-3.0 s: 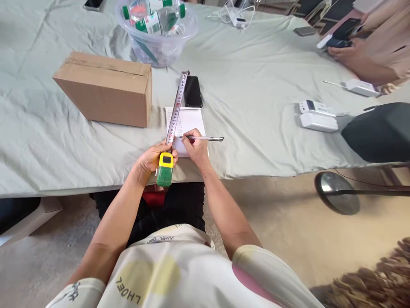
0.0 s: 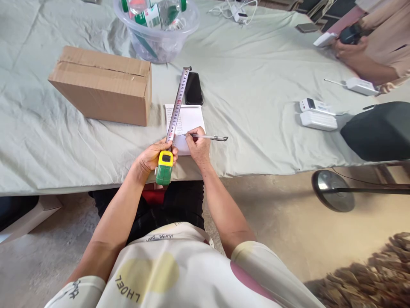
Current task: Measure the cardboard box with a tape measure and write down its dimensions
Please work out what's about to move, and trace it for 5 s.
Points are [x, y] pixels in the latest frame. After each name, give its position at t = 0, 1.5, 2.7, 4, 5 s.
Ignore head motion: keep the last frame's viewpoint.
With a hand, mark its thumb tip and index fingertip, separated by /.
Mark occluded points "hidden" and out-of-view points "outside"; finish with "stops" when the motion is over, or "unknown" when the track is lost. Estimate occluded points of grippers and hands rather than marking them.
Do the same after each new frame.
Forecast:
yellow and green tape measure: [165, 166] [164, 168] [116, 199] [126, 207] [44, 182]
ballpoint pen: [206, 137] [214, 135] [203, 134] stops
brown cardboard box: [104, 85] [104, 85] [97, 96] [112, 99] [113, 115]
left hand: [174, 143]/[178, 140] [174, 144]/[180, 139] [114, 168]/[120, 165] [127, 176]/[132, 175] [73, 154]/[81, 138]
right hand: [188, 134]/[188, 136] [206, 128]/[200, 122] [127, 120]/[145, 63] [144, 129]/[164, 73] [150, 126]/[147, 85]

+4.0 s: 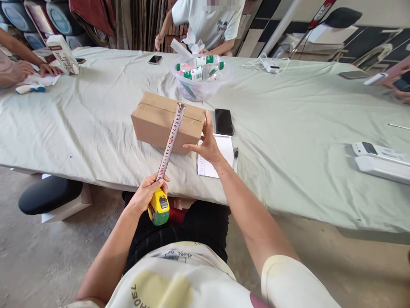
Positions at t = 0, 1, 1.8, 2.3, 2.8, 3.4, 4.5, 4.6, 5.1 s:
yellow and green tape measure: [159, 206] [108, 171] [109, 179] [136, 210] [150, 210] [152, 206] [196, 181] [194, 180] [189, 180]
ballpoint pen: [236, 159] [236, 159] [236, 159] [236, 159] [236, 159] [236, 159] [235, 172] [233, 174] [245, 165]
brown cardboard box: [168, 123] [166, 133] [165, 134] [166, 127] [171, 131] [168, 127] [173, 118] stops
left hand: [166, 180]/[167, 181] [131, 156]/[135, 146] [131, 166]/[134, 168] [147, 184]/[149, 184] [159, 185]/[162, 181] [162, 182]/[164, 181] [206, 162]/[209, 161] [204, 162]/[209, 161] [200, 162]/[206, 162]
right hand: [184, 146]/[206, 110] [190, 145]/[191, 116] [190, 144]/[193, 117] [191, 131]/[195, 113] [202, 129]/[201, 120] [206, 124]/[199, 119] [245, 163]/[237, 162] [249, 167]/[242, 167] [223, 161]/[226, 161]

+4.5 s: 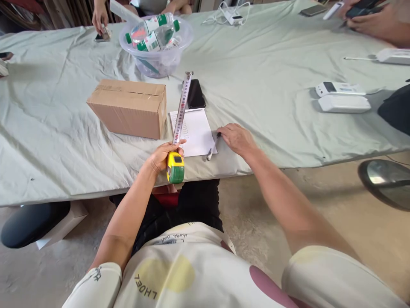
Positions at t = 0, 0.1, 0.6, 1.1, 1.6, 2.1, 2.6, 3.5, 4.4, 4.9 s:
ballpoint pen: [213, 146] [212, 148] [218, 138] [209, 140] stops
left hand: [180, 146]/[184, 143] [179, 146]/[184, 143] [175, 147]/[181, 145] [176, 147]/[180, 145] [176, 148]/[181, 145] [176, 148]/[179, 147] [176, 148]/[177, 148] [176, 148]/[180, 146] stops
right hand: [221, 134]/[213, 135] [224, 138]/[218, 139] [198, 139]/[200, 138] [190, 141]/[194, 141] [190, 141]/[193, 141] [189, 142]/[194, 142] [190, 142]/[194, 142] stops

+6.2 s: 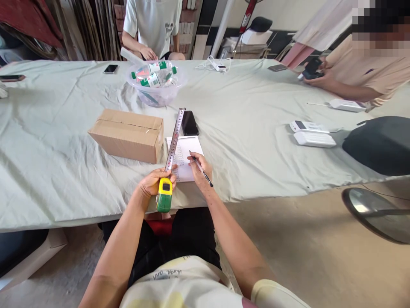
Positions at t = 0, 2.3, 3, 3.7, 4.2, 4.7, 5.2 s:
yellow and green tape measure: [165, 194] [163, 200] [115, 268] [128, 255] [126, 267] [127, 264] [92, 260]
brown cardboard box: [129, 136] [129, 136] [129, 136] [118, 157] [117, 157] [112, 154] [124, 159]
left hand: [172, 173]/[179, 170] [172, 175]/[176, 172] [124, 226]/[129, 220] [133, 214]/[138, 210] [133, 224]/[139, 221] [132, 221]/[138, 218] [114, 223]/[121, 218]
right hand: [192, 161]/[190, 155] [264, 176]/[244, 175] [146, 159]/[166, 117] [148, 175]/[157, 137] [149, 173]/[158, 138] [145, 173]/[157, 132] [155, 161]/[158, 126]

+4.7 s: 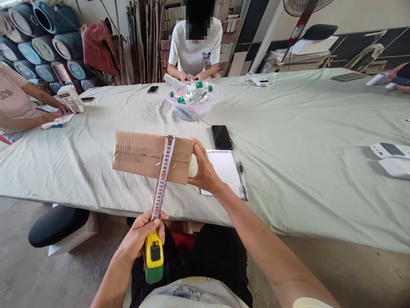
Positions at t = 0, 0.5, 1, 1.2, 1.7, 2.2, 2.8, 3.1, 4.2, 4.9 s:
yellow and green tape measure: [154, 256] [126, 243] [96, 208] [94, 200] [101, 186] [114, 228] [163, 245] [166, 235] [182, 229] [196, 206]
ballpoint pen: [243, 180] [243, 180] [243, 180] [243, 180] [243, 180] [243, 180] [243, 180] [243, 180] [243, 180] [252, 182]
brown cardboard box: [154, 157] [160, 162] [160, 163] [159, 163] [161, 164] [159, 163] [161, 160] [162, 157] [161, 141] [161, 141]
left hand: [162, 218]/[166, 218] [146, 217]/[150, 214] [126, 194]/[129, 187] [125, 187]/[128, 178] [125, 179]/[129, 174] [134, 206]/[134, 206] [168, 211]/[167, 216] [168, 208]/[168, 211] [188, 200]/[187, 202] [206, 187]/[213, 183]
right hand: [176, 178]/[193, 142] [186, 168]/[192, 137] [188, 174]/[186, 139] [187, 175]/[184, 141] [184, 171]/[180, 142] [185, 169]/[184, 140] [186, 166]/[189, 141] [186, 166]/[190, 140] [250, 173]/[238, 166] [252, 177]/[241, 176]

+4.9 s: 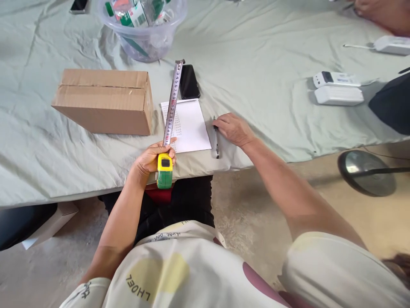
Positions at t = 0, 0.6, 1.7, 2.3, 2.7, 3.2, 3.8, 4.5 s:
ballpoint pen: [216, 137] [182, 141] [172, 141] [173, 142] stops
right hand: [216, 126]/[207, 127] [194, 134]/[198, 134] [181, 139]/[181, 139] [181, 138]/[182, 139] stops

